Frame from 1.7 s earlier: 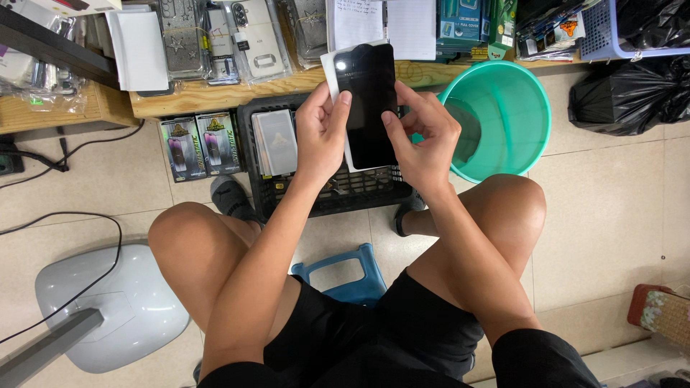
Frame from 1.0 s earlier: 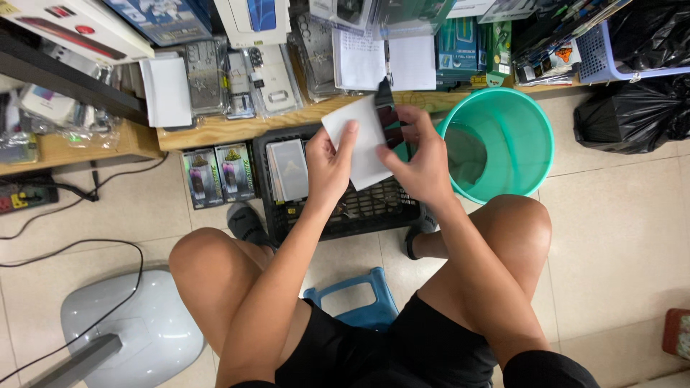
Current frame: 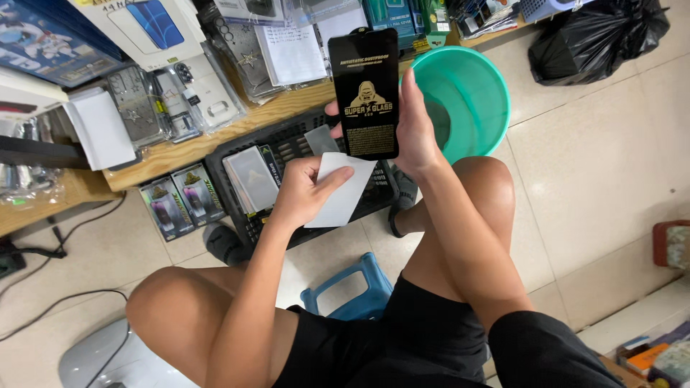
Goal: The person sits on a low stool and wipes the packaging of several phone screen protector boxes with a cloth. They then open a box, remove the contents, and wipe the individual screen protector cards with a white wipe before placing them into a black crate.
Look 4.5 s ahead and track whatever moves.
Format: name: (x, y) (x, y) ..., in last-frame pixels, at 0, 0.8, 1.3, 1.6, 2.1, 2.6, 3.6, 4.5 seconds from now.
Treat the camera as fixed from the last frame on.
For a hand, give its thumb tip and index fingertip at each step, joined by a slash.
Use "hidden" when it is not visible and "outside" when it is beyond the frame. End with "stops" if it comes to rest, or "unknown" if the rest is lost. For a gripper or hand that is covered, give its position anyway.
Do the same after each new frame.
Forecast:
black Super Glass screen protector: (365, 95) (357, 119) hidden hidden hidden hidden hidden hidden
white translucent sleeve: (341, 190) (343, 186) (327, 167) (302, 129) (329, 150) (323, 154) (318, 140) (322, 146)
left hand: (350, 172)/(324, 190) (337, 168)/(326, 188) (307, 141)/(318, 143) (259, 130)/(262, 105) (338, 166)/(333, 145) (358, 206)/(359, 190) (391, 213)/(389, 197) (364, 204)/(364, 189)
right hand: (408, 75)/(340, 85) (415, 77)/(382, 68) (322, 132)/(302, 130) (294, 176)/(292, 121) (320, 167)/(331, 142) (311, 174)/(324, 149) (298, 155)/(312, 139) (254, 185)/(261, 181)

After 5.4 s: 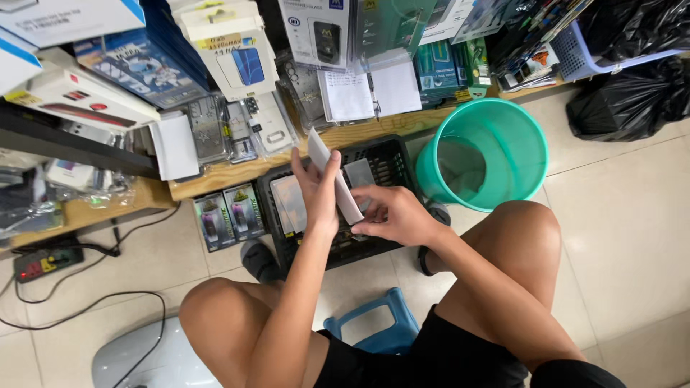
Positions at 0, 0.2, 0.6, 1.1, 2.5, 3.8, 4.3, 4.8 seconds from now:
black Super Glass screen protector: hidden hidden (386, 148) (390, 157) (371, 166) (364, 172) (367, 173) (368, 140)
white translucent sleeve: (335, 178) (345, 177) (375, 171) (375, 179) (333, 138) (328, 144) stops
left hand: (342, 156)/(295, 156) (356, 158)/(322, 154) (388, 190)/(360, 143) (381, 202)/(363, 153) (340, 154)/(349, 151) (335, 159)/(347, 155) (337, 162)/(347, 159) (313, 156)/(324, 146)
right hand: (358, 237)/(347, 197) (360, 214)/(358, 197) (411, 148)/(395, 151) (404, 149)/(400, 157) (398, 152)/(357, 166) (389, 154)/(344, 187) (393, 156)/(346, 185) (386, 162)/(379, 146)

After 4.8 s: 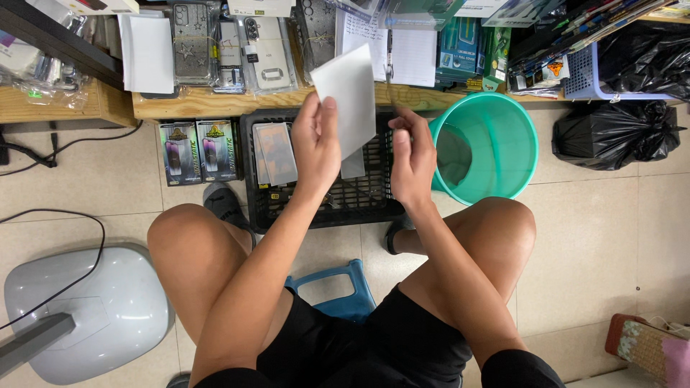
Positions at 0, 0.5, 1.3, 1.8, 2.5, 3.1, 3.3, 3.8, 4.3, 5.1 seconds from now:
black Super Glass screen protector: (390, 102) (365, 120) (370, 126) (378, 128) (474, 98) (445, 106) (451, 105) (462, 100) (470, 101) (468, 101)
white translucent sleeve: (348, 100) (340, 113) (338, 111) (348, 128) (376, 155) (381, 177) stops
left hand: (325, 105)/(338, 97) (348, 115)/(352, 95) (353, 114)/(354, 96) (361, 121)/(359, 124) (383, 147)/(374, 163) (389, 169)/(380, 177) (391, 167)/(387, 175) (391, 165)/(381, 179) (391, 164)/(381, 180) (393, 165)/(396, 163)
right hand: (405, 131)/(398, 112) (389, 137)/(395, 114) (392, 145)/(400, 127) (364, 153)/(402, 114) (500, 120)/(468, 88) (480, 112)/(419, 96) (491, 113)/(429, 103) (502, 112)/(446, 94) (507, 113)/(453, 92) (500, 110)/(445, 92)

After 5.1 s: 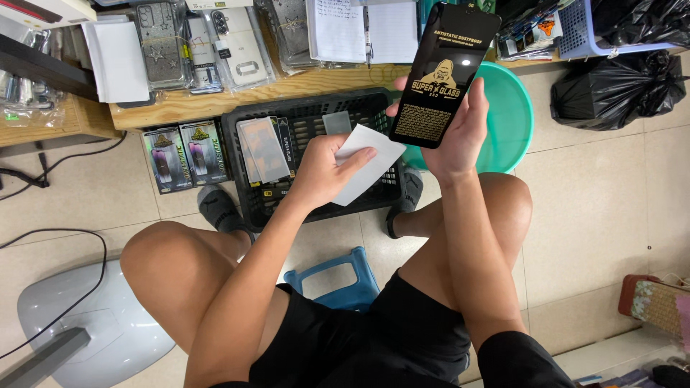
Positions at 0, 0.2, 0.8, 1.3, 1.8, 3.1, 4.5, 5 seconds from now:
black Super Glass screen protector: (444, 77) (438, 79) (408, 84) (379, 113) hidden hidden hidden hidden
white translucent sleeve: (367, 165) (367, 164) (366, 163) (353, 163) (342, 132) (343, 146) (332, 131) (324, 135)
left hand: (374, 152)/(378, 150) (376, 152)/(378, 153) (373, 145)/(377, 151) (370, 137)/(363, 159) (338, 111)/(350, 122) (371, 152)/(363, 133) (416, 201)/(414, 179) (410, 189)/(407, 170)
right hand: (478, 82)/(420, 69) (472, 82)/(412, 71) (464, 92)/(444, 49) (414, 94)/(381, 96) (392, 109)/(385, 82) (346, 149)/(348, 148) (322, 150)/(345, 123) (258, 160)/(294, 146)

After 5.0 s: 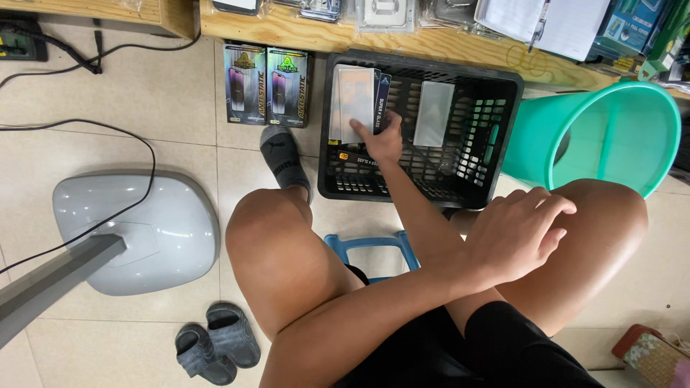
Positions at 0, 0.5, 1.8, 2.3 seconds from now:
white translucent sleeve: (357, 105) (424, 105) (562, 158) (575, 186)
yellow tiger-print screen protector: hidden hidden (593, 143) (676, 164)
left hand: (561, 232)/(569, 210) (541, 188)/(547, 145) (538, 179)/(578, 118) (573, 226)/(601, 142)
right hand: (353, 121)/(389, 113) (435, 118)/(441, 124) (607, 151)/(596, 158) (622, 204)/(659, 129)

